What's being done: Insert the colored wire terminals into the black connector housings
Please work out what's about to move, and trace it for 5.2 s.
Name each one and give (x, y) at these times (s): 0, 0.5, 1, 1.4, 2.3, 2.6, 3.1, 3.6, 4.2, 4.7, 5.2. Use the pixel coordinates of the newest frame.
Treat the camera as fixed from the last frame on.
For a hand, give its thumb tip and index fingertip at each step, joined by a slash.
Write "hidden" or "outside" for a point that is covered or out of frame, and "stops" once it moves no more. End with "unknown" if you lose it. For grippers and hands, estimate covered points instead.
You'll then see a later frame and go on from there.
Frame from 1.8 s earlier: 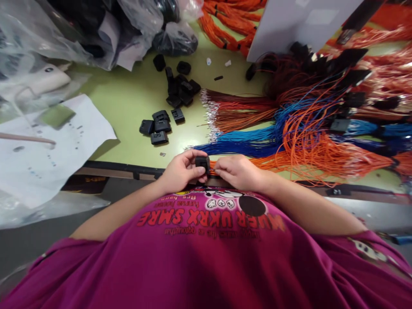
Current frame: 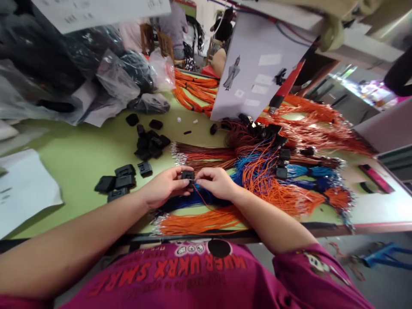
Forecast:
orange wire: (203, 202) (204, 205) (206, 205) (204, 207) (203, 209) (202, 210) (205, 207) (205, 209) stops
light blue wire: (197, 183) (197, 183) (196, 186) (197, 188) (198, 192) (198, 194) (197, 187) (199, 187) (199, 188) stops
left hand: (193, 183)/(193, 171) (194, 185)/(194, 174) (193, 185)/(193, 175) (194, 189)/(193, 178) (196, 190)/(194, 180) (193, 192)/(194, 178) (188, 192)/(193, 175) (190, 191)/(195, 175) (191, 192)/(195, 176) stops
right hand: (197, 183)/(196, 184) (200, 182)/(196, 183) (199, 186)/(196, 189) (196, 195)/(196, 196) (286, 151)/(285, 144) (257, 169)/(252, 160) (201, 186)/(198, 190) (200, 188)/(203, 193) (202, 188)/(204, 194) (201, 190)/(204, 198) (204, 190)/(207, 199)

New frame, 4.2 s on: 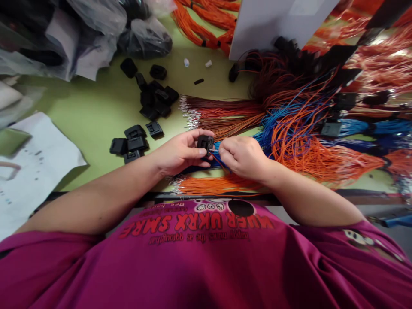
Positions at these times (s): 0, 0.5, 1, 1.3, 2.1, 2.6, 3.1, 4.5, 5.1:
black connector housing: (205, 144) (206, 145) (207, 144) (207, 145) (206, 145) (206, 145) (209, 141) (213, 117) (210, 125)
orange wire: (225, 173) (225, 174) (226, 174) (226, 174) (224, 174) (225, 175) (226, 174) (238, 159) (234, 161)
light blue wire: (217, 149) (217, 152) (218, 152) (218, 151) (215, 150) (216, 149) (218, 151) (220, 137) (218, 145)
brown wire: hidden hidden hidden hidden hidden hidden hidden (227, 117) (225, 126)
left hand: (208, 154)/(212, 136) (210, 154)/(212, 136) (211, 154)/(212, 138) (213, 157)/(212, 139) (214, 158)/(209, 139) (215, 159)/(210, 139) (219, 155)/(211, 136) (217, 124)/(219, 112) (215, 127)/(217, 114)
right hand: (221, 149)/(223, 157) (219, 152)/(223, 160) (222, 152)/(227, 161) (222, 152)/(227, 160) (217, 154)/(217, 159) (218, 153)/(217, 158) (219, 148)/(218, 155) (226, 121)/(223, 124) (229, 127)/(225, 130)

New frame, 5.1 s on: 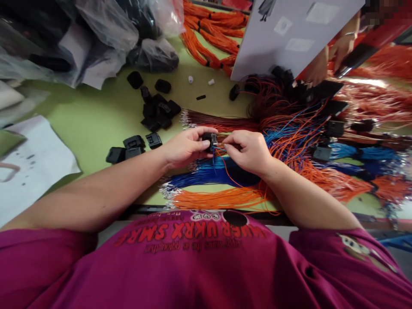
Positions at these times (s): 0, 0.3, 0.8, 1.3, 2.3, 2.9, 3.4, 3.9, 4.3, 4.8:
brown wire: (223, 143) (223, 144) (222, 145) (222, 146) (221, 150) stops
left hand: (213, 145)/(216, 132) (212, 146)/(216, 134) (212, 146)/(214, 135) (213, 147)/(215, 137) (211, 148)/(215, 138) (218, 152)/(215, 141) stops
right hand: (227, 145)/(223, 147) (228, 145)/(226, 151) (224, 149)/(227, 153) (225, 148)/(227, 155) (224, 152)/(228, 160) (219, 153)/(219, 157) stops

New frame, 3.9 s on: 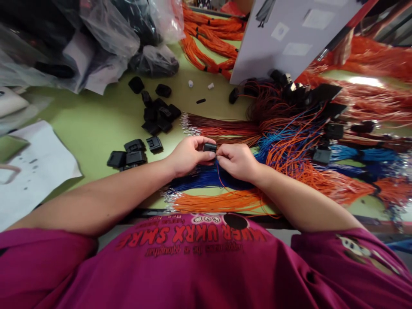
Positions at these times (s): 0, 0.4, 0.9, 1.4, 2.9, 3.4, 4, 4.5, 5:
orange wire: (223, 185) (224, 185) (224, 185) (224, 186) (224, 185) (223, 185) (218, 189) (227, 181) (234, 179)
brown wire: hidden hidden hidden hidden hidden hidden hidden (225, 129) (221, 139)
left hand: (218, 156)/(216, 144) (219, 156)/(215, 144) (217, 155)/(214, 143) (219, 157)/(215, 145) (216, 155)/(214, 144) (214, 157)/(213, 145) (213, 165)/(215, 155) (211, 153)/(214, 143) (212, 146)/(213, 135)
right hand: (220, 156)/(220, 161) (221, 155)/(220, 161) (220, 156)/(219, 162) (219, 157)/(220, 163) (220, 156)/(220, 159) (223, 152)/(222, 156) (222, 139)/(222, 141) (227, 134)/(221, 128) (223, 139)/(223, 143)

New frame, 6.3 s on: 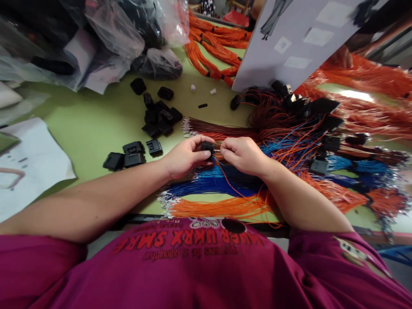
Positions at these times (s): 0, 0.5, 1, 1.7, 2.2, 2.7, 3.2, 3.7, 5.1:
right hand: (223, 151)/(225, 158) (220, 151)/(219, 156) (220, 153)/(219, 160) (218, 154)/(216, 158) (217, 155)/(218, 161) (216, 154)/(217, 160) (217, 152)/(216, 157) (217, 154)/(217, 160) (228, 136)/(227, 138)

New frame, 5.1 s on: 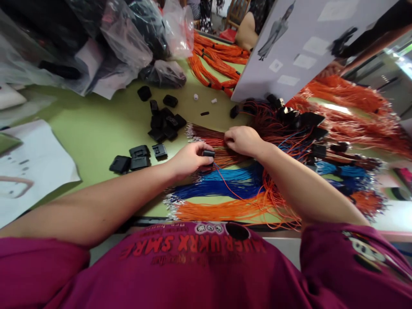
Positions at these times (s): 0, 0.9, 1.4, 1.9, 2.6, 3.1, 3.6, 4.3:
reddish-brown wire: hidden (224, 149) (223, 151) (220, 154) (220, 156) (219, 157) (220, 156) (226, 161)
right hand: (228, 143)/(227, 144) (227, 150)/(223, 154) (226, 153)/(228, 159) (223, 156)/(219, 157) (222, 158)/(219, 162) (222, 159)/(220, 163) (222, 158)/(221, 162) (228, 131)/(226, 132)

